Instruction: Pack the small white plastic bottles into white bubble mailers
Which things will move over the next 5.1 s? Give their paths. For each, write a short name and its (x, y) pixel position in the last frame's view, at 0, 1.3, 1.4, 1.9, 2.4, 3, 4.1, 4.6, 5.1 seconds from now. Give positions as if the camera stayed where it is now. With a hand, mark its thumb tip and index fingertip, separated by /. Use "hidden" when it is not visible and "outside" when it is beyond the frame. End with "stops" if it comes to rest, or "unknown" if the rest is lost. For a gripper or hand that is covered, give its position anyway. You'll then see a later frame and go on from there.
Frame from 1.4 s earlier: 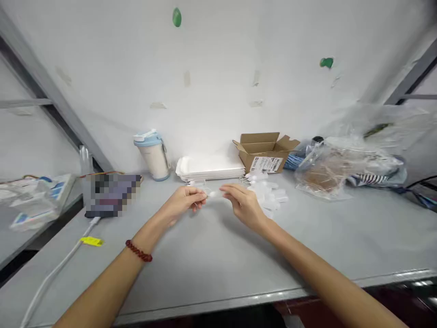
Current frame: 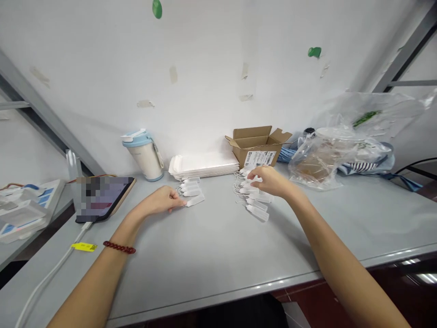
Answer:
small white plastic bottle: (253, 175) (220, 187) (219, 186) (219, 188) (217, 190) (218, 194) (218, 191) stops
left hand: (188, 204)/(173, 208) (211, 198)/(211, 203) (211, 197)/(209, 205) (210, 191)/(210, 199) (210, 192)/(210, 202) (212, 196)/(212, 206) (209, 193)/(208, 201) (210, 193)/(208, 200) (207, 188)/(207, 196)
right hand: (254, 183)/(248, 181) (226, 182)/(228, 181) (226, 182)/(228, 182) (224, 181)/(226, 184) (224, 185)/(226, 188) (223, 187)/(225, 192) (223, 186)/(226, 187) stops

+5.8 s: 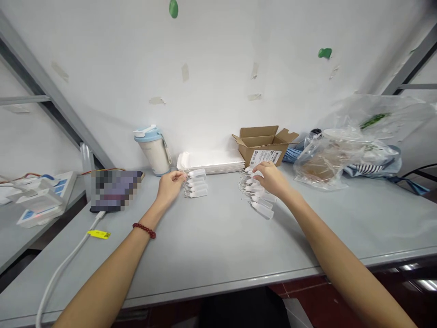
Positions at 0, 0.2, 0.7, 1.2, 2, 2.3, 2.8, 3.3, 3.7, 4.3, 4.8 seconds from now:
small white plastic bottle: hidden hidden (256, 175) (237, 177) (231, 183) (233, 182) (232, 181) (230, 182) (230, 182) (227, 187) (226, 184)
left hand: (188, 175)/(187, 178) (188, 175)/(187, 175) (200, 181)/(201, 175) (216, 192)/(217, 183) (217, 190)/(216, 194) (217, 190)/(216, 193) (219, 185)/(215, 194) (219, 185)/(215, 192) (217, 183)/(214, 192) (214, 187)/(213, 193) (217, 185)/(214, 191)
right hand: (256, 176)/(253, 174) (258, 177)/(255, 176) (258, 179)/(253, 175) (243, 169)/(243, 173) (236, 172)/(238, 179) (238, 170)/(241, 178) (238, 169)/(241, 178) (237, 171)/(240, 180) (235, 173)/(239, 181) (229, 179)/(236, 189) (227, 183)/(228, 184)

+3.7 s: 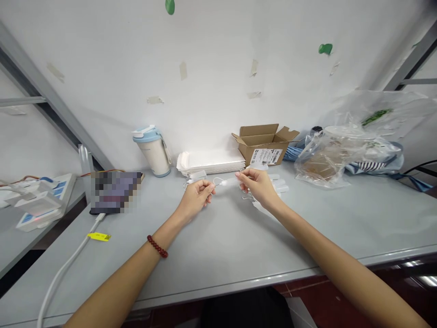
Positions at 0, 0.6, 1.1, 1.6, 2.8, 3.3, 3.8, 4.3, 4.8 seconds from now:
small white plastic bottle: (230, 181) (228, 186) (226, 184) (227, 187) (225, 190) (203, 178) (199, 181) hidden hidden
small white plastic bottle: hidden hidden hidden hidden hidden hidden (259, 169) (259, 169) (232, 175)
left hand: (217, 183)/(214, 192) (214, 187)/(213, 192) (218, 184)/(214, 191) (219, 189)/(217, 196) (218, 191)/(214, 197) (196, 179)/(192, 182) (190, 180)/(187, 184) (207, 189)/(200, 181) (218, 191)/(215, 186)
right hand: (235, 172)/(240, 180) (230, 178)/(237, 188) (228, 182)/(229, 184) (230, 183)/(230, 186) (227, 189)/(225, 189) (247, 169)/(247, 169) (267, 170)/(259, 165) (266, 168)/(261, 166) (241, 174)/(237, 174)

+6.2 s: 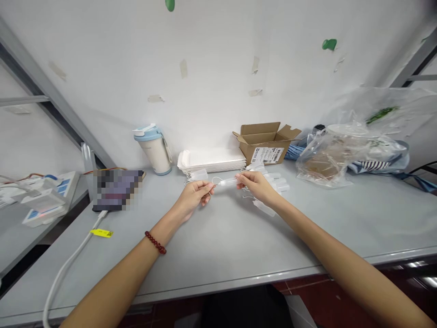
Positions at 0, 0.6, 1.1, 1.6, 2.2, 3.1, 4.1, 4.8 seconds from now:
small white plastic bottle: (228, 181) (228, 183) (226, 186) (228, 185) (229, 187) (208, 174) (212, 186) (205, 195)
left hand: (216, 184)/(215, 190) (217, 184)/(214, 191) (217, 188)/(213, 194) (216, 183)/(216, 190) (219, 189)/(216, 193) (197, 177)/(194, 178) (205, 198)/(201, 185) (198, 183)/(197, 179)
right hand: (235, 174)/(238, 186) (234, 175)/(240, 189) (232, 180)/(238, 194) (234, 175)/(239, 191) (234, 175)/(240, 192) (251, 164)/(248, 166) (256, 169)/(249, 164) (256, 164)/(250, 159)

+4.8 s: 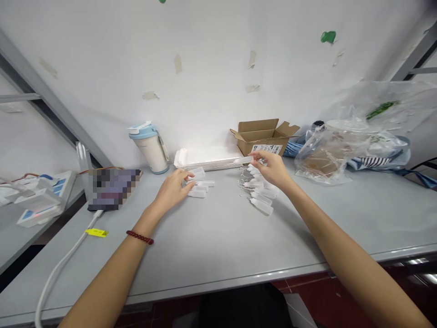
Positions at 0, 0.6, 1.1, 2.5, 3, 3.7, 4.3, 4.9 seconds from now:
small white plastic bottle: (244, 160) (240, 164) (239, 166) (226, 177) (224, 179) (222, 178) stops
left hand: (195, 181)/(195, 177) (186, 182)/(186, 180) (200, 201)/(196, 199) (210, 180)/(212, 189) (209, 176)/(211, 186) (208, 175)/(213, 184) (209, 179)/(210, 191) (207, 174)/(210, 185)
right hand: (253, 161)/(248, 157) (249, 165)/(245, 161) (248, 166)/(243, 162) (235, 172)/(235, 177) (234, 174)/(233, 179) (231, 174)/(232, 181) (227, 177)/(228, 185) (229, 174)/(228, 184)

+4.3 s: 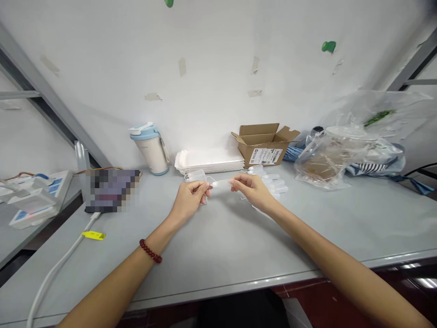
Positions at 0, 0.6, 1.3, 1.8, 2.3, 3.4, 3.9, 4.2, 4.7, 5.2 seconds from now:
small white plastic bottle: (221, 184) (221, 181) (220, 183) (196, 181) (197, 185) (197, 185) (197, 185) hidden hidden hidden
small white plastic bottle: hidden hidden hidden hidden (255, 171) (254, 170) (253, 163) (235, 172) (224, 182) (224, 183)
left hand: (211, 182)/(211, 194) (209, 177)/(211, 188) (208, 184)/(205, 190) (188, 181)/(186, 184) (185, 181)/(184, 182) (191, 176)/(189, 178) (195, 176)/(194, 179) (213, 184)/(212, 182) (213, 188)/(215, 191) (213, 188)/(215, 193)
right hand: (229, 180)/(230, 188) (231, 178)/(230, 187) (230, 180)/(230, 184) (260, 167)/(256, 163) (259, 168)/(253, 166) (261, 169)/(253, 166) (257, 164)/(253, 160) (239, 170)/(238, 169) (230, 179)/(229, 178) (230, 179)/(229, 179)

